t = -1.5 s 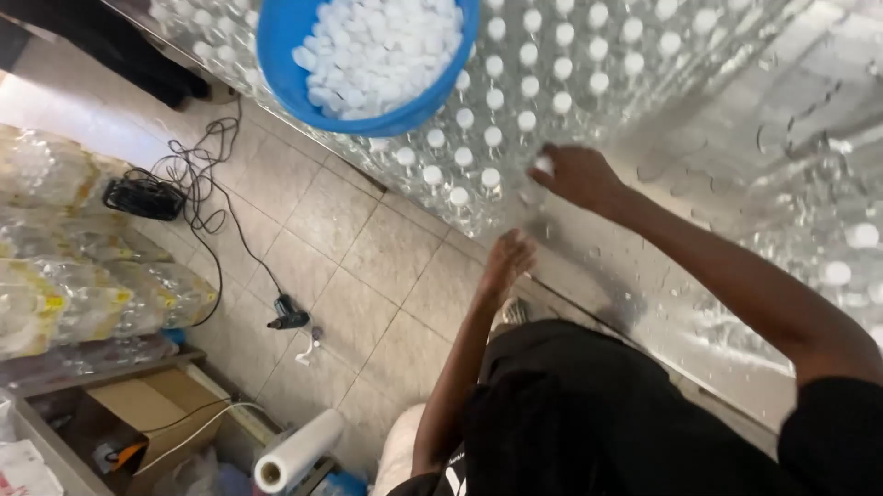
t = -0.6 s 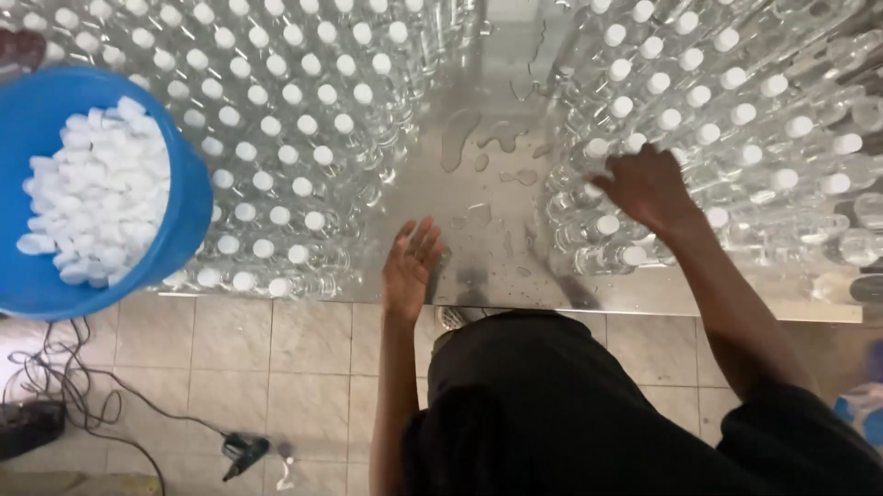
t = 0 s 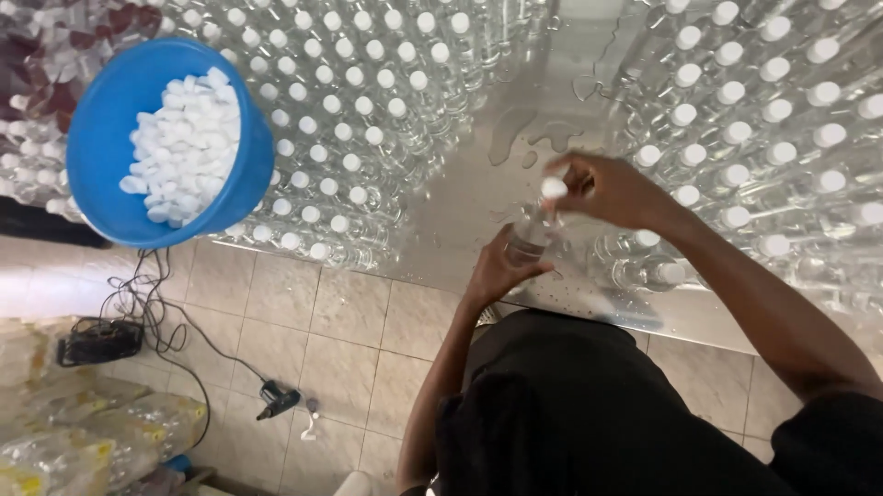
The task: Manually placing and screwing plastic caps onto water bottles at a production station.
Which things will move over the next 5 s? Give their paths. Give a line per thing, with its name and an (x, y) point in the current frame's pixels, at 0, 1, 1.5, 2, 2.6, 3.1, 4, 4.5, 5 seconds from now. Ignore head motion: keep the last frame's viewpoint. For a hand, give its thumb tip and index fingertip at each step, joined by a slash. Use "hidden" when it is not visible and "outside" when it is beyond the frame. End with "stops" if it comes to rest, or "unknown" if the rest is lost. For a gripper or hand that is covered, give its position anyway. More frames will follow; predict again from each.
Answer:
clear water bottle with white cap: (533, 230) (499, 257) (492, 296) (485, 266) (390, 204) (389, 194) stops
clear water bottle with white cap: hidden hidden hidden hidden hidden hidden (518, 221) (499, 236) (512, 239)
left hand: (560, 273)/(533, 224) (515, 282)/(514, 264) (498, 322)/(503, 311) (462, 263)/(458, 253) (442, 271)/(414, 250) (441, 264)/(432, 247) (548, 257)/(523, 219) (518, 239)/(513, 233) (542, 257)/(522, 234)
right hand: (555, 214)/(549, 175) (521, 208)/(510, 196) (534, 239)/(532, 234) (518, 222)/(550, 243) (381, 186)/(395, 170) (521, 167)/(529, 145) (551, 182)/(550, 153) (596, 199)/(592, 185) (543, 186)/(518, 174)

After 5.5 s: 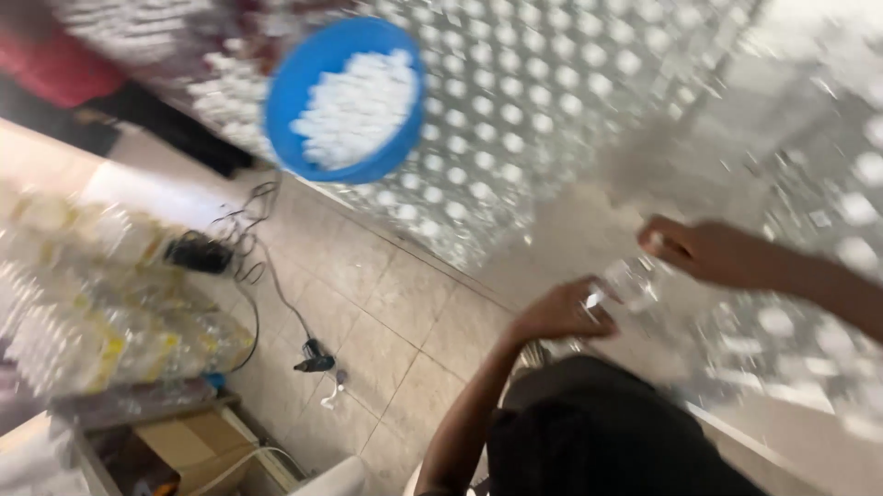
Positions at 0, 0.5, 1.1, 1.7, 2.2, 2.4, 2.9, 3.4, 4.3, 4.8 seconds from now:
clear water bottle with white cap: (618, 289) (573, 307) (570, 318) (577, 261) (553, 196) (542, 189) (530, 187) stops
clear water bottle with white cap: hidden hidden hidden hidden hidden hidden hidden (718, 328) (670, 313) (622, 270)
left hand: (614, 333)/(614, 304) (578, 334)/(600, 316) (578, 341)/(594, 338) (596, 290)/(574, 241) (480, 311)/(464, 290) (414, 321)/(411, 300) (235, 381)/(246, 320) (204, 431)/(215, 358) (533, 320)/(535, 276) (641, 297)/(633, 262)
right hand: (653, 252)/(645, 247) (652, 267)/(631, 249) (645, 241)/(678, 276) (608, 232)/(611, 228) (559, 183)/(572, 170) (544, 169)/(557, 160) (699, 258)/(701, 222) (735, 329)/(744, 292) (681, 321)/(677, 295) (650, 230)/(655, 184)

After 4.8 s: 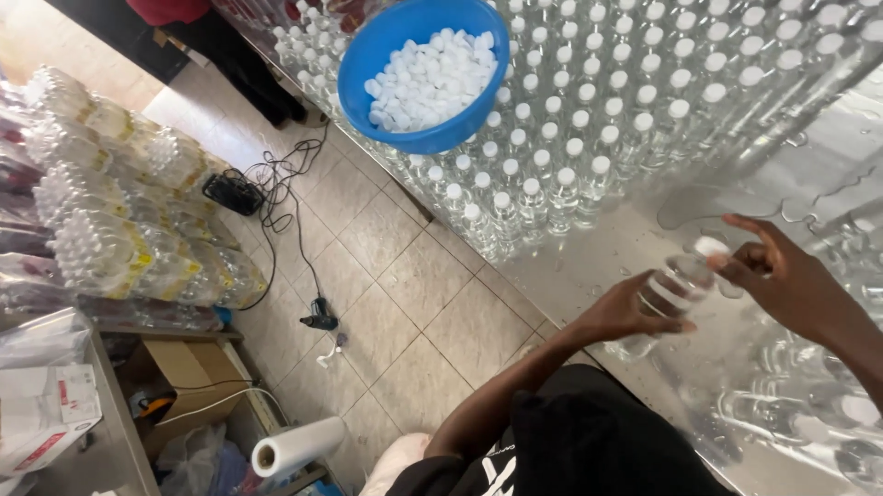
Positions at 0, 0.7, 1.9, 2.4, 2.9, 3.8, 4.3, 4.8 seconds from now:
clear water bottle with white cap: (669, 296) (634, 294) (628, 316) (611, 302) (622, 298) (582, 370) (602, 297) (621, 189)
left hand: (684, 326)/(680, 291) (662, 296)/(655, 288) (635, 353)/(643, 321) (627, 294)/(631, 305) (639, 294)/(642, 301) (594, 402)/(582, 394) (605, 321)/(601, 280) (578, 290)/(565, 248)
right hand: (710, 263)/(724, 219) (805, 250)/(769, 234) (679, 294)/(680, 287) (746, 302)/(749, 303) (743, 324)/(736, 319) (655, 382)/(665, 353) (642, 267)/(640, 285) (622, 167)/(640, 161)

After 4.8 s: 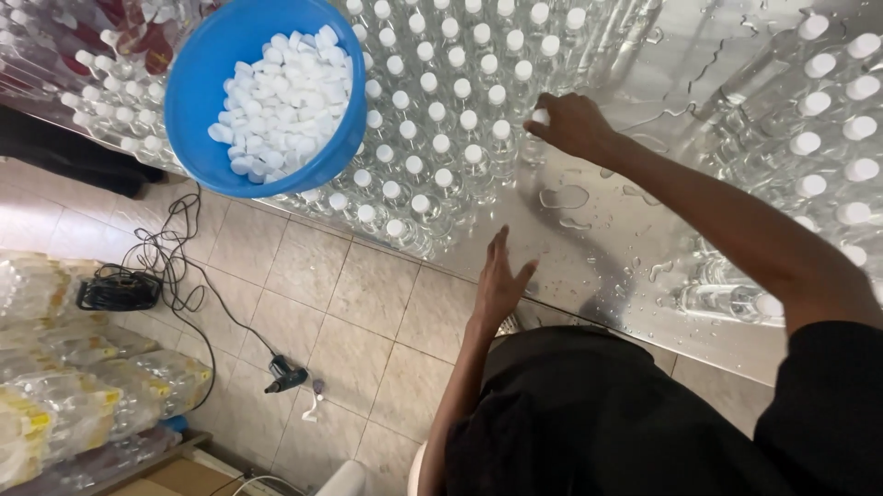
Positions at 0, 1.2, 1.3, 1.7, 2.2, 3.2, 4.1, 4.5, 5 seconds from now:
clear water bottle with white cap: hidden (626, 246) (622, 235) (605, 243) (605, 247) (573, 269) (555, 114) (544, 121) (544, 121)
clear water bottle with white cap: hidden hidden hidden hidden hidden hidden hidden (765, 147) (676, 189)
left hand: (536, 263)/(506, 226) (657, 277)/(618, 206) (653, 268)/(630, 232) (638, 246)/(622, 239) (638, 258)/(617, 241) (597, 308)/(559, 262) (550, 277)/(531, 230) (580, 271)/(562, 239) (698, 223)/(650, 170)
right hand: (526, 124)/(539, 111) (665, 234)/(667, 201) (660, 197)/(659, 176) (709, 196)/(703, 180) (663, 190)/(642, 176) (608, 201)/(635, 242) (545, 86)/(565, 72) (772, 117)/(799, 110) (697, 159)/(692, 158)

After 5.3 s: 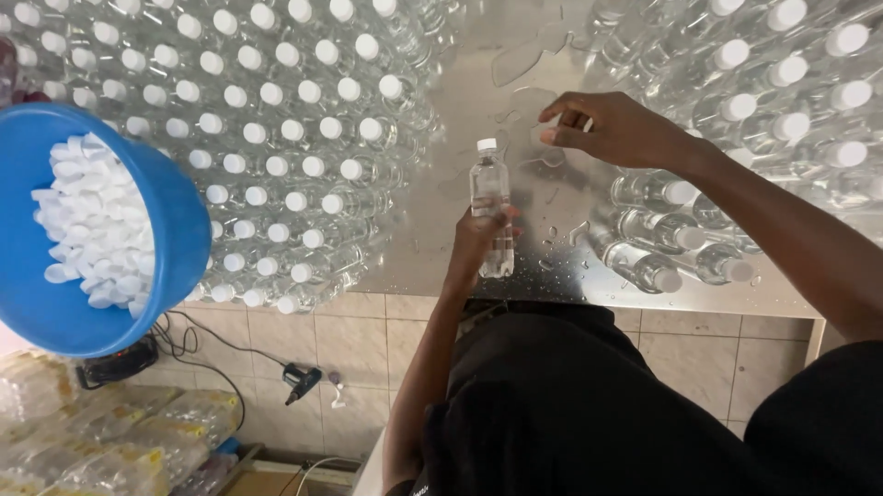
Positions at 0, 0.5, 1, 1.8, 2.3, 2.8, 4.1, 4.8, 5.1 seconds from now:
clear water bottle with white cap: (493, 209) (479, 225) (462, 281) (445, 294) (417, 358) (492, 239) (424, 85) stops
clear water bottle with white cap: hidden hidden hidden hidden hidden hidden (598, 25) (481, 222) (481, 224)
left hand: (510, 208)/(507, 204) (498, 236)/(494, 212) (472, 318)/(480, 276) (452, 333)/(464, 288) (406, 361)/(467, 351) (487, 272)/(475, 232) (500, 257)/(481, 213) (491, 217)/(496, 196) (490, 217)/(495, 201)
right hand: (549, 137)/(544, 122) (510, 160)/(491, 146) (480, 203)/(539, 222) (470, 222)/(535, 253) (468, 330)/(469, 296) (518, 195)/(555, 212) outside (516, 151)/(524, 127) (526, 165)/(523, 151)

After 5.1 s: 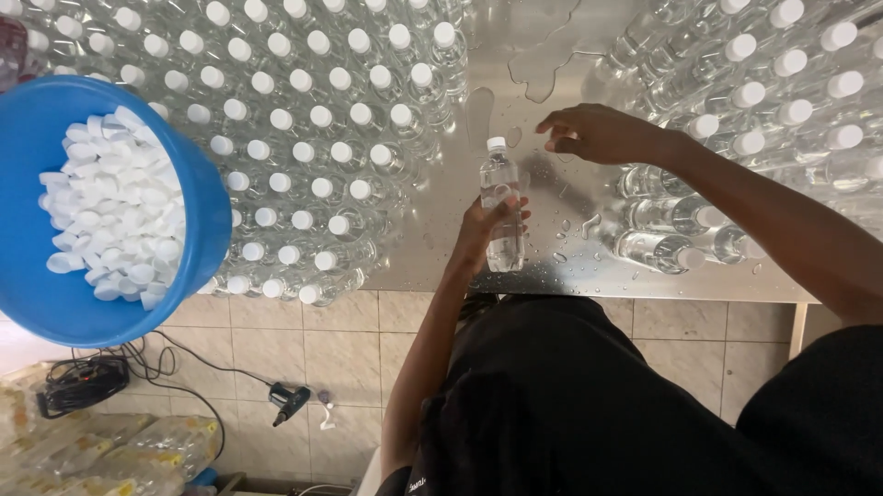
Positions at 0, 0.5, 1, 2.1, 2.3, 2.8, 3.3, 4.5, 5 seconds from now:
clear water bottle with white cap: (502, 205) (498, 234) (502, 304) (465, 30) stops
clear water bottle with white cap: hidden hidden hidden hidden (641, 32) (545, 162) (496, 201) (505, 273) (527, 110)
left hand: (514, 196)/(512, 187) (497, 244)/(520, 225) (476, 314)/(532, 310) (511, 221)/(478, 177) (503, 239)/(475, 195) (558, 211)/(509, 145) (517, 203)/(506, 196) (514, 303)/(543, 292) (533, 173)/(496, 104)
right hand: (548, 146)/(541, 136) (527, 167)/(511, 159) (559, 280)/(557, 246) outside outside (560, 125)/(562, 115) (571, 131)/(565, 117) (565, 225)/(565, 220) (528, 64)/(543, 63)

